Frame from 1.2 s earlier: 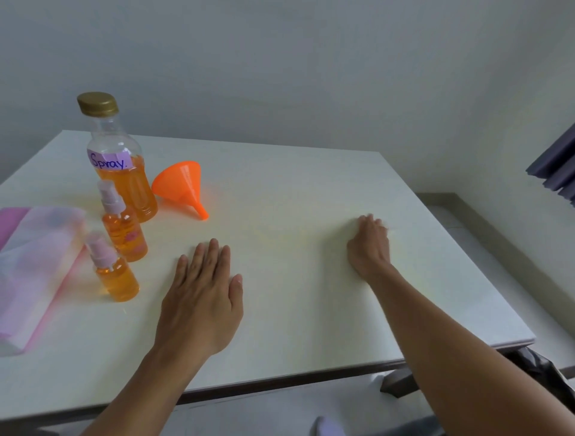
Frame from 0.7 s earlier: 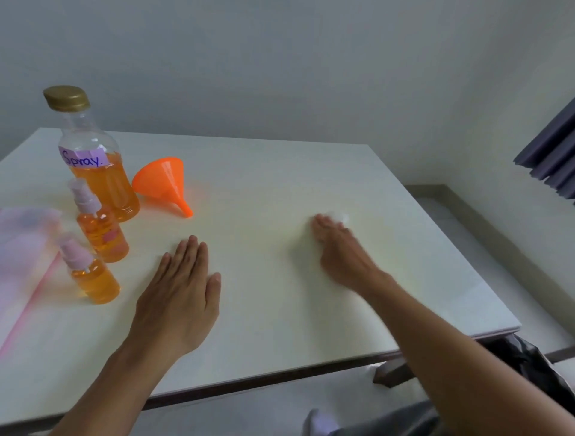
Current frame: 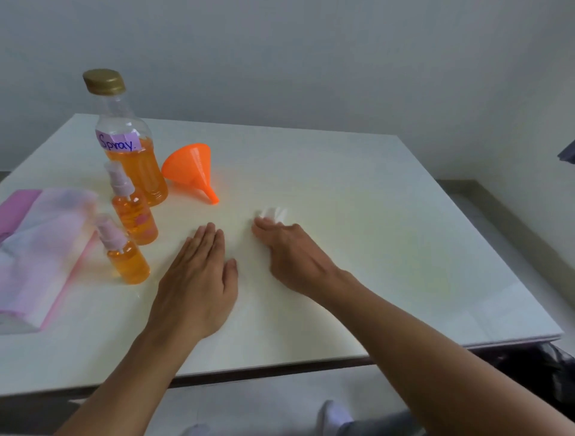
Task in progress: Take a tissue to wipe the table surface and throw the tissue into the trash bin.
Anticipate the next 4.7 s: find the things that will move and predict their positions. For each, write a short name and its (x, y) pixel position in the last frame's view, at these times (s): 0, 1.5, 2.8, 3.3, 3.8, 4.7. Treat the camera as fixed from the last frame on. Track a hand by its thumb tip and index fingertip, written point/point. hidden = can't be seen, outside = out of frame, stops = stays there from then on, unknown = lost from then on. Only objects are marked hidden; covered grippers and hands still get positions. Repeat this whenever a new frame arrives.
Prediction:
white tissue: (273, 216) (270, 206) (421, 218) (434, 251) (452, 295) (542, 411)
left hand: (232, 254)/(219, 221) (232, 258)/(221, 225) (231, 262)/(220, 230) (253, 265)/(245, 227) (451, 286)/(444, 284) (483, 318)/(478, 294)
right hand: (288, 251)/(264, 230) (276, 236)/(257, 209) (404, 243)/(393, 233) (350, 279)/(314, 249) (466, 293)/(461, 280) (571, 423)/(570, 410)

